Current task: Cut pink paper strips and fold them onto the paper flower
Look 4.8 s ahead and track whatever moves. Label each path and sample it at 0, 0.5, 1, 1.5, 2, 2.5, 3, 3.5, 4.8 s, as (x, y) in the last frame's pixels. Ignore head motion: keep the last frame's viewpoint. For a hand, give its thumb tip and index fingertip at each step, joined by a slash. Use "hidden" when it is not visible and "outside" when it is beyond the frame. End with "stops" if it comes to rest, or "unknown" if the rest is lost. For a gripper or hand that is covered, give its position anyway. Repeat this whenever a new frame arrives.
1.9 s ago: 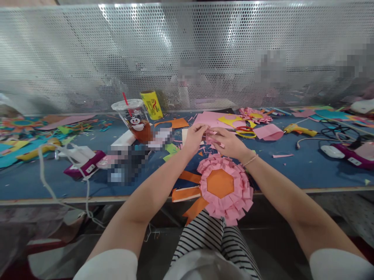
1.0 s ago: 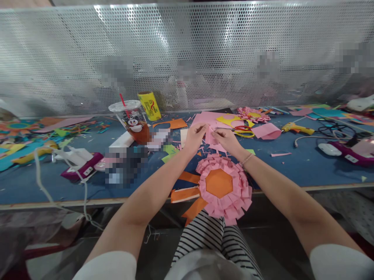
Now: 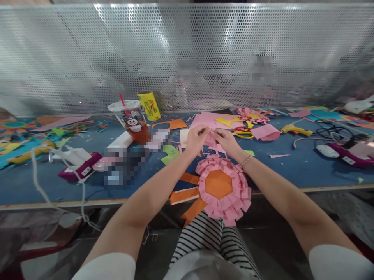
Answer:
small folded pink paper piece: (210, 136) (210, 138) (206, 134) (219, 135) (211, 131) (208, 126) (210, 129) (200, 121) (211, 131)
scissors with yellow and red handles: (239, 131) (239, 131) (239, 131) (239, 131) (235, 133) (236, 136) (233, 130) (229, 121) (228, 125)
left hand: (210, 129)/(212, 130) (210, 130)/(211, 131) (202, 124)/(202, 125) (216, 139)/(214, 144) (210, 134)/(208, 136) (205, 134)/(204, 133) (208, 131)/(204, 135) (200, 123)/(199, 128) (212, 131)/(208, 138)
right hand: (211, 133)/(216, 140) (211, 134)/(215, 140) (212, 136)/(214, 139) (218, 131)/(218, 131) (242, 136)/(241, 133) (238, 140)/(244, 138) unknown

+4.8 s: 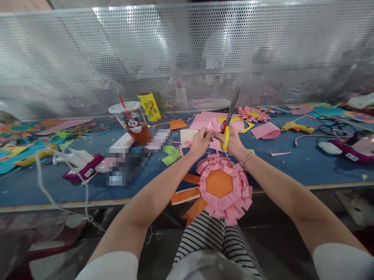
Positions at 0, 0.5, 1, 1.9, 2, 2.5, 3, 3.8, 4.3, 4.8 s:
small folded pink paper piece: (211, 130) (210, 131) (207, 133) (210, 132) (210, 132) (210, 132) (211, 132) (204, 122) (199, 119) (201, 119)
scissors with yellow and red handles: (227, 124) (222, 126) (219, 127) (222, 127) (221, 127) (222, 127) (222, 127) (224, 125) (215, 136) (214, 134)
left hand: (212, 130)/(208, 137) (211, 128)/(206, 137) (204, 130)/(202, 137) (204, 125)/(204, 130) (204, 125)/(204, 130) (204, 125)/(205, 131) (207, 126)/(205, 134) (203, 124)/(202, 128) (198, 121)/(197, 125) (201, 121)/(199, 125)
right hand: (213, 133)/(222, 130) (212, 135)/(220, 132) (210, 138)/(218, 134) (211, 138)/(219, 133) (211, 138)/(219, 133) (211, 137)/(218, 133) (212, 138)/(219, 133) (214, 131)/(224, 130) (211, 141)/(219, 141) (210, 136)/(215, 141)

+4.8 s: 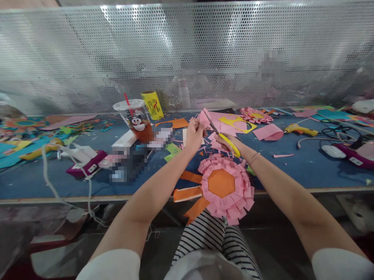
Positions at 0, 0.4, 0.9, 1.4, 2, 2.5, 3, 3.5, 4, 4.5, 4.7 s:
small folded pink paper piece: (204, 118) (204, 119) (204, 119) (204, 120) (204, 120) (206, 123) (210, 126) (206, 122) (205, 122) (208, 125) (209, 126)
left hand: (204, 121)/(202, 124) (204, 121)/(202, 124) (204, 121)/(202, 124) (204, 121)/(202, 125) (204, 121)/(202, 125) (209, 124)/(206, 127) (211, 126)/(208, 129) (208, 123)/(205, 127) (207, 122)/(205, 127) (209, 124)/(207, 129) (210, 125)/(208, 129)

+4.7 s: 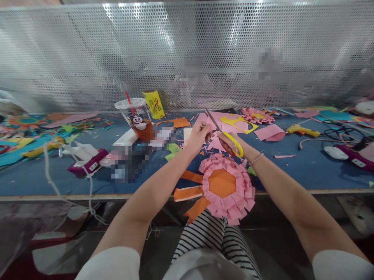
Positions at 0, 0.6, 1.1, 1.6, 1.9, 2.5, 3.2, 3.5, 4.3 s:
small folded pink paper piece: (210, 125) (212, 127) (212, 129) (213, 131) (214, 131) (213, 130) (219, 130) stops
scissors with yellow and red handles: (220, 131) (221, 132) (221, 131) (222, 131) (224, 131) (238, 134) (252, 139) stops
left hand: (211, 125)/(209, 129) (212, 125)/(209, 129) (213, 126)/(210, 129) (213, 127)/(209, 129) (214, 128)/(210, 131) (212, 128)/(212, 128) (219, 131)/(217, 134) (217, 134)/(215, 133) (218, 136)/(217, 132)
right hand: (218, 132)/(226, 147) (218, 133)/(224, 146) (218, 131)/(226, 144) (219, 131)/(226, 144) (219, 130)/(228, 142) (236, 135)/(241, 133) (217, 137)/(224, 138) (219, 135)/(224, 136) (221, 134)/(220, 132)

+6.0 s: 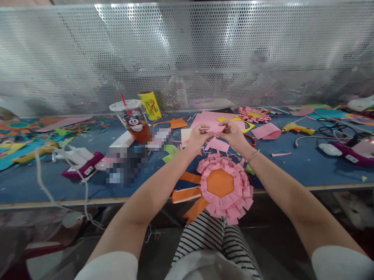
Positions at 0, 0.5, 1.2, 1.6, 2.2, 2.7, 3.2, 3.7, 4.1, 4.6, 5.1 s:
left hand: (215, 134)/(209, 128) (212, 128)/(209, 128) (212, 128)/(210, 127) (212, 128)/(208, 128) (217, 132)/(214, 131) (217, 132)/(216, 133) stops
right hand: (216, 135)/(219, 126) (217, 133)/(221, 126) (216, 134)/(220, 127) (216, 134)/(220, 127) (215, 135)/(217, 126) (218, 129)/(218, 129) (218, 129)/(218, 128) (219, 128)/(218, 128) stops

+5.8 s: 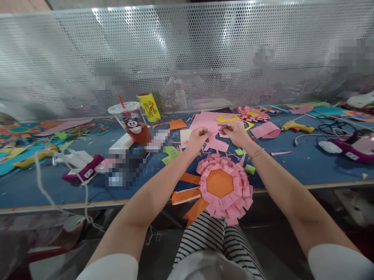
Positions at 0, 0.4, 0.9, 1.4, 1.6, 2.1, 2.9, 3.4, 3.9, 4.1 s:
small folded pink paper piece: (213, 131) (207, 128) (206, 125) (196, 122) stops
scissors with yellow and red handles: (239, 136) (236, 135) (235, 134) (224, 126) (215, 130) (213, 132) stops
left hand: (213, 133)/(208, 135) (209, 129)/(205, 128) (209, 128)/(206, 128) (202, 123)/(196, 127) stops
right hand: (224, 131)/(218, 127) (239, 141)/(244, 138) (235, 138)/(244, 132) (219, 132)/(221, 125) (214, 138)/(213, 131) (214, 138)/(210, 137) stops

